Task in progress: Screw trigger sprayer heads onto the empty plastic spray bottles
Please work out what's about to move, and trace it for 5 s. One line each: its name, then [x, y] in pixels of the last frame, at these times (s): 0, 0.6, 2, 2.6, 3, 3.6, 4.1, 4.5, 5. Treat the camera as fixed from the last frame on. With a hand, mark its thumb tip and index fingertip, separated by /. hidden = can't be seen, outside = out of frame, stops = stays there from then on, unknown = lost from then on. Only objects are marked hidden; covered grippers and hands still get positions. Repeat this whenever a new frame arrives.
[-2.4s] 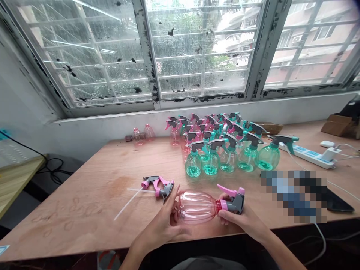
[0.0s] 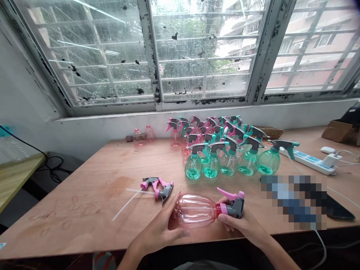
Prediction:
left hand: [189, 233]/[181, 191] [190, 232]/[182, 190] [185, 228]/[177, 187] [186, 223]/[180, 188] [184, 226]/[180, 188] [186, 225]/[182, 189] [188, 234]/[182, 190] stops

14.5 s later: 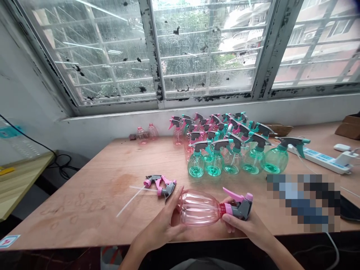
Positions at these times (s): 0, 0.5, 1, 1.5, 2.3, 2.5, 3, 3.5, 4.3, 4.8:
left hand: [188, 226]/[182, 186] [188, 226]/[183, 186] [191, 230]/[184, 188] [190, 232]/[179, 184] [188, 225]/[183, 187] [190, 228]/[181, 184] [188, 225]/[182, 185] [184, 218]/[183, 186] [189, 223]/[179, 183] [189, 221]/[184, 186]

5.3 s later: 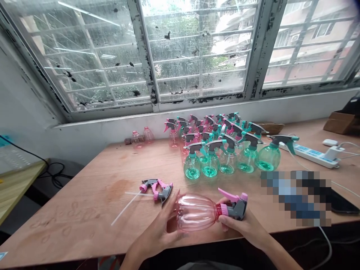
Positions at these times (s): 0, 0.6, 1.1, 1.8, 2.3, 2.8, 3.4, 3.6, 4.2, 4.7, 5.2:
left hand: [187, 232]/[179, 190] [185, 226]/[178, 189] [185, 226]/[179, 190] [186, 225]/[179, 189] [184, 226]/[178, 190] [186, 233]/[177, 190] [184, 227]/[177, 190] [187, 234]/[174, 188] [189, 236]/[178, 190] stops

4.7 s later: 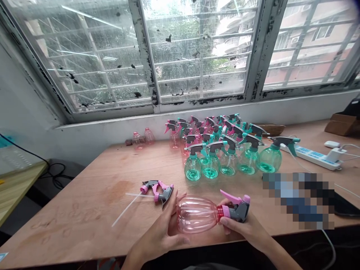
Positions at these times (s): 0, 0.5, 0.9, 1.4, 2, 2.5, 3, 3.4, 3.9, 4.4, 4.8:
left hand: [191, 241]/[178, 189] [190, 239]/[182, 192] [188, 232]/[180, 190] [188, 229]/[181, 191] [189, 234]/[178, 189] [185, 230]/[180, 191] [186, 232]/[179, 192] [188, 238]/[182, 195] [188, 238]/[181, 194] [189, 236]/[181, 194] [185, 232]/[179, 191]

